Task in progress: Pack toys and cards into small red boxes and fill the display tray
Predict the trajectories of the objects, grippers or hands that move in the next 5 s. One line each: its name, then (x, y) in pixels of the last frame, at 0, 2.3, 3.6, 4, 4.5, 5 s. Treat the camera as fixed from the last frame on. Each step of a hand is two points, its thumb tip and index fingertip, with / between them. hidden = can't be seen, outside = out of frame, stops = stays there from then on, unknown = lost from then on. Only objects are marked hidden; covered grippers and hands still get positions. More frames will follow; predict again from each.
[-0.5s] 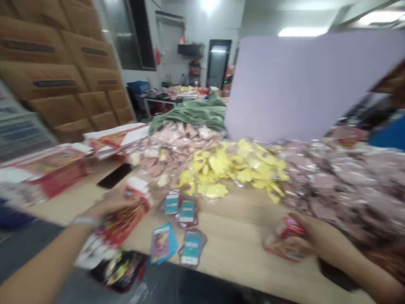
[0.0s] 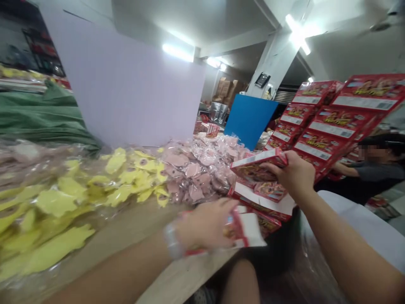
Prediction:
small red printed box: (261, 171) (251, 176) stops
small red printed box: (225, 231) outside (179, 256) (182, 255) (158, 265) (153, 256)
left hand: (244, 240)/(250, 201) outside (148, 294)/(160, 253) (159, 271)/(160, 268) outside/(52, 302) outside
right hand: (260, 162)/(276, 162) outside (211, 228)/(211, 228) (203, 255)/(206, 270) (151, 266)/(159, 258) outside

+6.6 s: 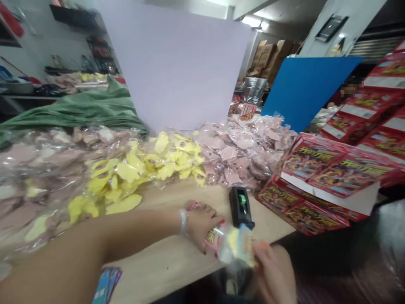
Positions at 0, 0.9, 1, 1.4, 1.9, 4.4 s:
small red printed box: (210, 232) outside outside outside outside (365, 172)
left hand: (204, 255)/(225, 220) outside/(204, 269) outside/(205, 291) outside/(195, 262) outside/(198, 269) unknown
right hand: (257, 241)/(254, 241) (261, 278)/(255, 252) (255, 293)/(244, 266) outside outside (377, 165)/(399, 162)

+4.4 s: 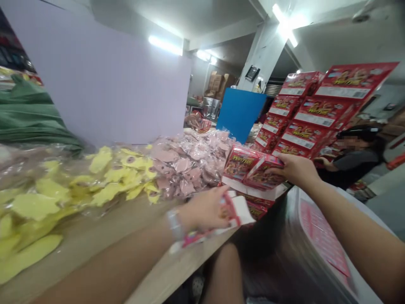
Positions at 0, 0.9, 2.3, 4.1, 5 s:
small red printed box: (265, 171) (260, 179) (260, 179) hidden hidden
small red printed box: hidden outside (131, 266) (113, 280) (157, 271)
bunch of game cards: outside outside outside outside (106, 227)
right hand: (267, 166)/(278, 163) (198, 269)/(168, 281) (199, 221)/(201, 220) outside (132, 216)/(134, 219)

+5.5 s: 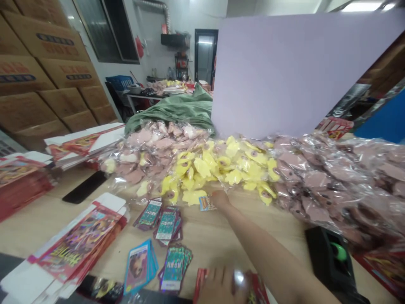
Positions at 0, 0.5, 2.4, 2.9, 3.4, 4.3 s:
small red printed box: (231, 289) (221, 303) (252, 300) outside outside outside
bunch of game cards: (207, 203) (198, 201) hidden hidden hidden hidden
left hand: (234, 290)/(245, 272) (221, 303)/(232, 272) outside/(261, 270) unknown
right hand: (207, 191)/(209, 190) (208, 183)/(209, 183) unknown

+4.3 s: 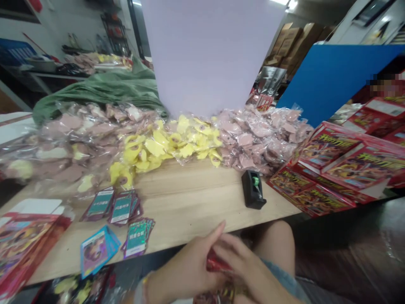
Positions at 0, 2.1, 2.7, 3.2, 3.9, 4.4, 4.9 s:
small red printed box: (218, 266) (361, 140) (328, 146) stops
small red printed box: (22, 247) hidden (298, 188) (270, 209) (240, 261) (249, 271) (239, 194)
right hand: (235, 286)/(223, 243) (365, 136)/(387, 136) (322, 139)/(336, 130) (298, 199)/(288, 187) (260, 232)/(246, 211) (254, 233)/(236, 227) (270, 189)/(266, 190)

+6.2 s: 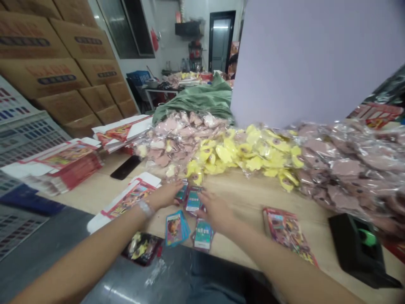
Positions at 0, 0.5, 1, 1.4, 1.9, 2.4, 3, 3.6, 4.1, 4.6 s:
small red printed box: (288, 236) (288, 236) (288, 236) (288, 236) (295, 231) (291, 230) (303, 242) outside outside outside
bunch of game cards: (194, 199) (194, 198) (203, 194) (290, 219) (259, 171) (365, 252) (374, 261) hidden hidden hidden
yellow toy in clear bag: hidden hidden hidden hidden (268, 150) (338, 247) (360, 258) hidden hidden hidden
left hand: (178, 203)/(185, 190) (180, 204)/(182, 204) (183, 191)/(189, 190) (270, 186)/(267, 184) (275, 211)/(283, 210) (292, 251)/(310, 227) (330, 280)/(334, 230) outside/(331, 284) outside outside/(287, 255)
right hand: (207, 213)/(206, 198) (195, 209)/(191, 207) (209, 195)/(205, 192) (298, 211)/(286, 212) (259, 160)/(258, 160) (371, 241)/(364, 242) (359, 259)/(348, 242) outside outside outside

